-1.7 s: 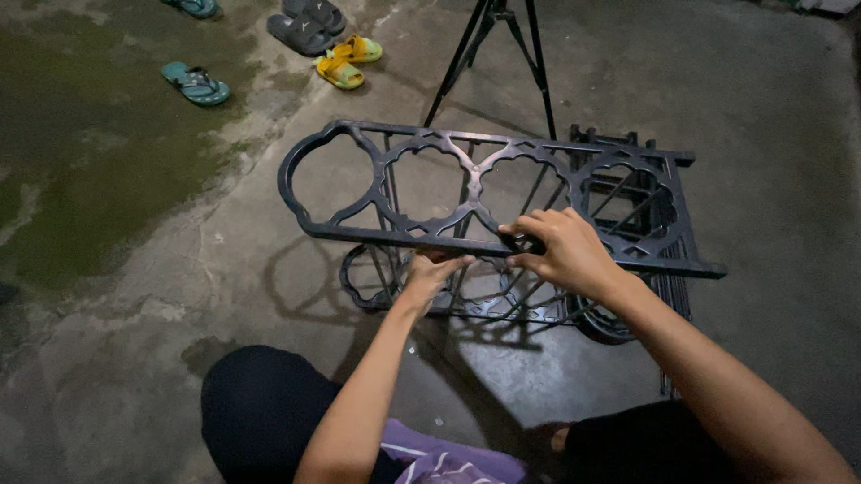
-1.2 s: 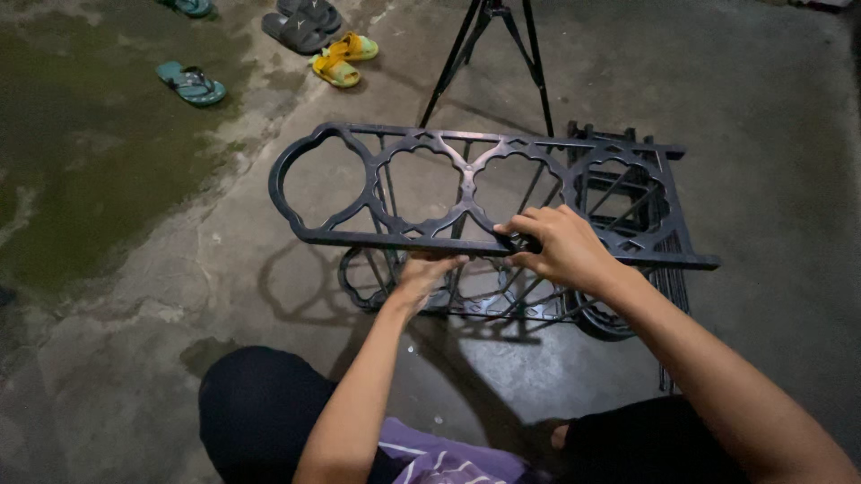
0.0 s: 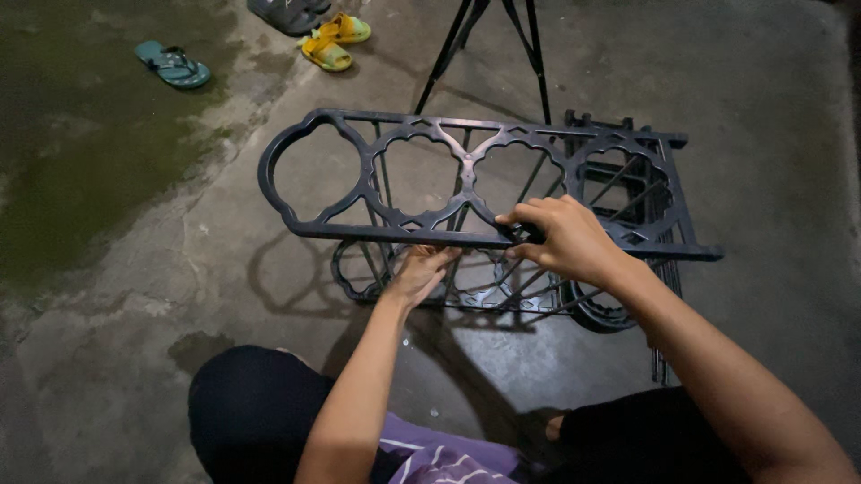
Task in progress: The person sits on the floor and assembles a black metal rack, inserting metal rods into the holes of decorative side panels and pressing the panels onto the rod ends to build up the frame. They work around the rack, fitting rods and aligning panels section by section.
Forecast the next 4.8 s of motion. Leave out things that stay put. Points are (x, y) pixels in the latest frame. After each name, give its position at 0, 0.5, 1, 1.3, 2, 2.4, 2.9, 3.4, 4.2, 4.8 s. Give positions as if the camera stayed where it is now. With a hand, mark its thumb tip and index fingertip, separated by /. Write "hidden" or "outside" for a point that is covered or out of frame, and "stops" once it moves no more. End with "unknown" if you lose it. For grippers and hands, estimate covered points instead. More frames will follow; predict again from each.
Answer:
left hand: (456, 250)/(456, 244) (457, 252)/(458, 244) (459, 253)/(464, 247) (460, 259)/(466, 249) (454, 236)/(460, 231) (467, 213)/(464, 204) (464, 215)/(462, 212) (463, 216)/(462, 210) (447, 219)/(450, 204) (329, 230)/(332, 209)
right hand: (509, 260)/(500, 224) (484, 260)/(476, 233) (484, 256)/(481, 235) (484, 255)/(480, 235) (484, 257)/(480, 237) (484, 257)/(480, 239) (484, 257)/(480, 238) (483, 258)/(478, 237) (480, 254)/(478, 233) (429, 193)/(421, 180)

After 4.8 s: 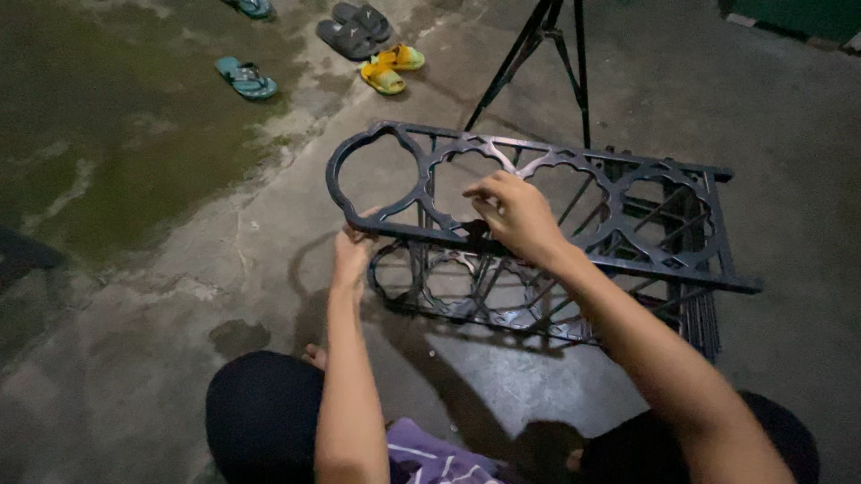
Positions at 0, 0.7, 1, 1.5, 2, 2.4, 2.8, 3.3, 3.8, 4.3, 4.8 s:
left hand: (377, 235)/(381, 217) (417, 161)/(427, 164) (425, 160)/(427, 158) (422, 160)/(426, 157) (428, 159)/(427, 159) (412, 161)/(412, 151) (434, 149)/(438, 146) (412, 150)/(432, 148) (425, 157)/(428, 153) (429, 152)/(434, 147) (418, 161)/(422, 166)
right hand: (479, 208)/(472, 195) (445, 164)/(446, 170) (439, 160)/(445, 170) (443, 171)/(440, 169) (445, 171)/(438, 168) (454, 133)/(453, 122) (440, 136)/(440, 124) stops

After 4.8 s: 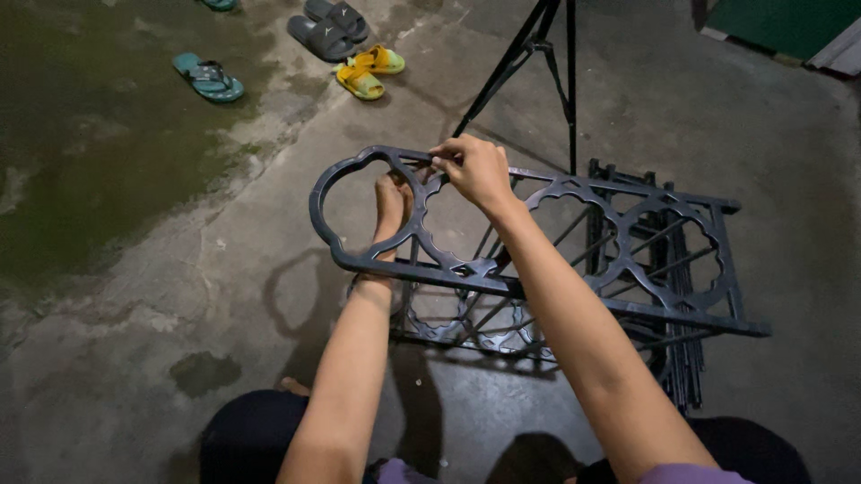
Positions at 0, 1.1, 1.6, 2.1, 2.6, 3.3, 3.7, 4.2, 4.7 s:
left hand: (406, 179)/(410, 185) (418, 177)/(423, 178) (411, 185)/(419, 180) (418, 182)/(421, 181) (389, 222)/(391, 214) (443, 261)/(417, 262) (519, 165)/(505, 156) (516, 187)/(511, 168) (511, 185)/(517, 173)
right hand: (434, 162)/(435, 152) (435, 169)/(433, 157) (437, 169)/(436, 159) (436, 169)/(437, 159) (497, 158)/(492, 143) (563, 199)/(563, 176) (560, 208)/(564, 188) (551, 310)/(554, 310) (512, 216)/(514, 196)

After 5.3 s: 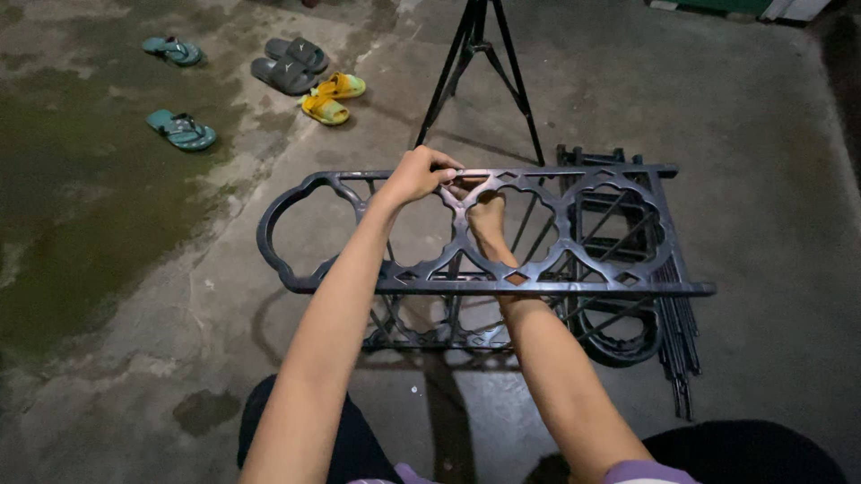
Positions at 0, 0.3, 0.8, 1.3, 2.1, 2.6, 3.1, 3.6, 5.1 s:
left hand: (453, 176)/(460, 166) (453, 176)/(461, 166) (453, 177)/(460, 167) (456, 174)/(456, 158) (463, 202)/(454, 217) (462, 233)/(456, 226) (459, 231)/(452, 218) (439, 188)/(435, 166) (459, 201)/(455, 168)
right hand: (451, 188)/(455, 182) (460, 188)/(461, 178) (454, 188)/(457, 180) (471, 229)/(465, 215) (467, 218)/(466, 210) (479, 250)/(470, 239) (473, 238)/(468, 233) (474, 200)/(470, 187) (475, 201)/(468, 192)

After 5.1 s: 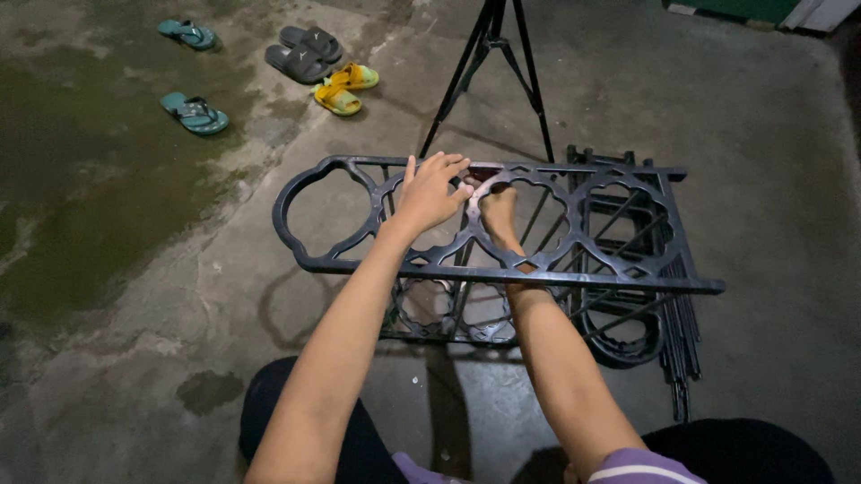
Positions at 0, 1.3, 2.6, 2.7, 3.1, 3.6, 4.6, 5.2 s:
left hand: (468, 194)/(466, 162) (548, 318)/(555, 312) (556, 274)/(545, 268) (557, 275)/(547, 267) (556, 275)/(548, 267) (565, 273)/(554, 268) stops
right hand: (483, 196)/(477, 187) (577, 290)/(580, 287) (560, 291)/(557, 279) (559, 289)/(557, 278) (560, 289)/(557, 279) (552, 293)/(554, 284) (554, 295)/(557, 287) (561, 293)/(562, 282)

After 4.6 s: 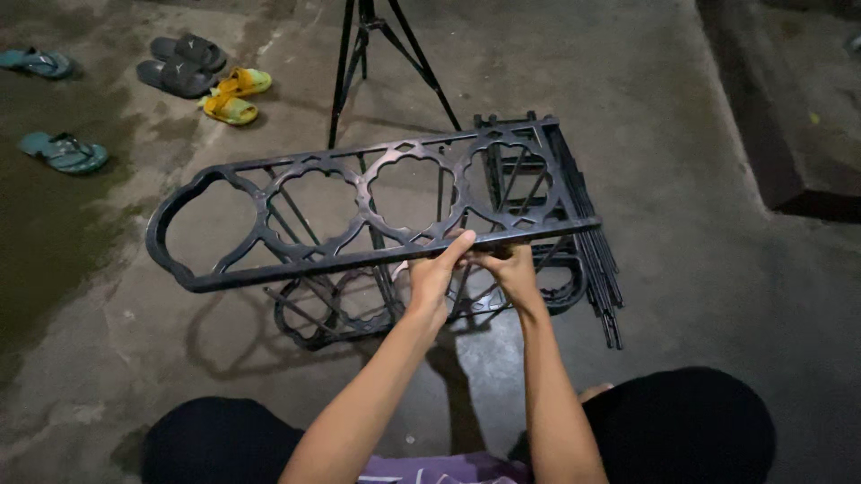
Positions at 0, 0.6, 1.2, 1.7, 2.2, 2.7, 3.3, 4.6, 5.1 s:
right hand: (474, 258)/(475, 250) (480, 255)/(479, 244) (468, 218)/(470, 204) (461, 222)/(459, 202) (475, 217)/(468, 216) (470, 213)/(468, 204) (469, 213)/(471, 217) (470, 206)/(467, 209) (472, 216)/(467, 201)

